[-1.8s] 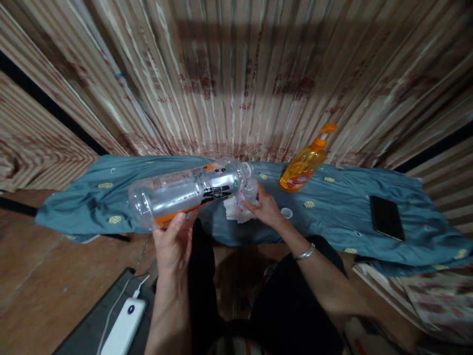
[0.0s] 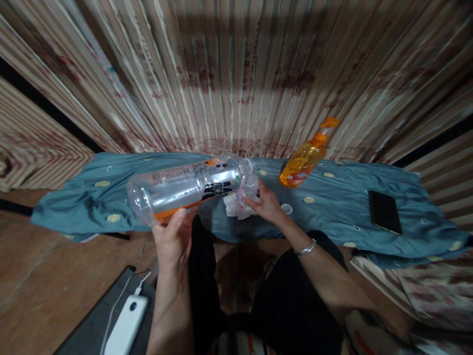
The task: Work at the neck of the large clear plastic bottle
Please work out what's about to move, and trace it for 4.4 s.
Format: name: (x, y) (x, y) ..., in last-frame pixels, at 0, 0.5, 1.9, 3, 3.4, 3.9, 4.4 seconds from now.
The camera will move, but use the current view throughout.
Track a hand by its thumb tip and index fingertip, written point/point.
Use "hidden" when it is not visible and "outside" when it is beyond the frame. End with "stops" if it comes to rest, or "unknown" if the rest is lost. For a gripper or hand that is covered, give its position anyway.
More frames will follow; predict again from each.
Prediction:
left hand: (189, 207)/(166, 187) (190, 206)/(164, 185) (189, 208)/(167, 188) (188, 206)/(172, 192) stops

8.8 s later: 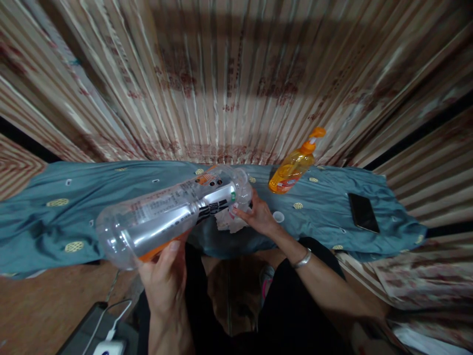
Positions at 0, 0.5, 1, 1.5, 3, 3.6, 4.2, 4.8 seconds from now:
large clear plastic bottle with silver and orange label: (170, 215) (171, 213) (174, 211) (172, 213) (176, 209) stops
left hand: (181, 233)/(151, 210) (184, 234)/(154, 210) (185, 235)/(143, 208) (185, 234)/(145, 210) (184, 232)/(152, 209) (183, 230)/(144, 204) (184, 232)/(138, 203) (184, 234)/(140, 202)
right hand: (233, 210)/(241, 186) (234, 208)/(241, 189) (235, 207)/(243, 188) (234, 209)/(241, 189) (233, 206)/(240, 181) (233, 205)/(242, 176) (233, 205)/(240, 180) (233, 205)/(240, 180)

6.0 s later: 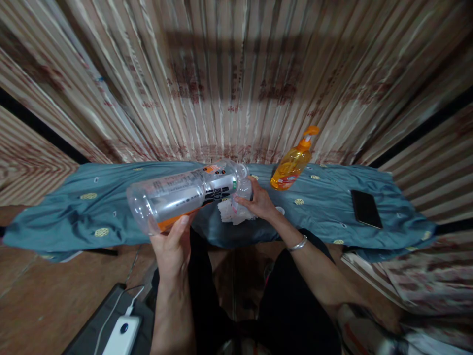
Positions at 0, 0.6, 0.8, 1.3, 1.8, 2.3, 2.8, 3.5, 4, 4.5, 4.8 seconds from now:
left hand: (192, 213)/(158, 189) (192, 212)/(161, 189) (191, 212)/(165, 194) (190, 213)/(165, 194) (186, 214)/(174, 206) (190, 213)/(171, 196) (196, 211)/(172, 190) (195, 210)/(179, 195) (196, 210)/(171, 187) (198, 211)/(173, 190) (200, 211)/(178, 194)

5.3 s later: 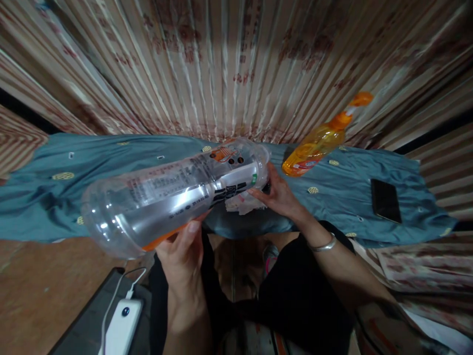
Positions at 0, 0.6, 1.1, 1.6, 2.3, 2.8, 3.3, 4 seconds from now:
large clear plastic bottle with silver and orange label: (174, 198) (172, 200) (174, 196) (181, 192) (182, 188) (186, 186) stops
left hand: (200, 218)/(167, 190) (202, 219)/(174, 196) (203, 218)/(172, 193) (201, 215)/(173, 190) (198, 211)/(171, 186) (203, 208)/(176, 183) (202, 206)/(179, 182) (203, 207)/(170, 172)

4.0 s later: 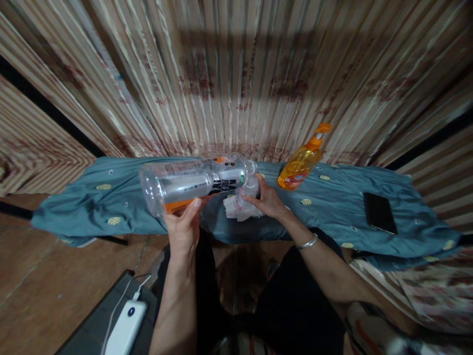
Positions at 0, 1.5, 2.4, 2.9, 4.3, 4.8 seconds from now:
large clear plastic bottle with silver and orange label: (195, 183) (188, 191) (189, 189) (190, 184) (189, 182) (188, 180)
left hand: (204, 197)/(185, 177) (201, 202)/(179, 183) (201, 201)/(181, 182) (201, 198)/(179, 178) (198, 195)/(174, 172) (196, 193)/(175, 170)

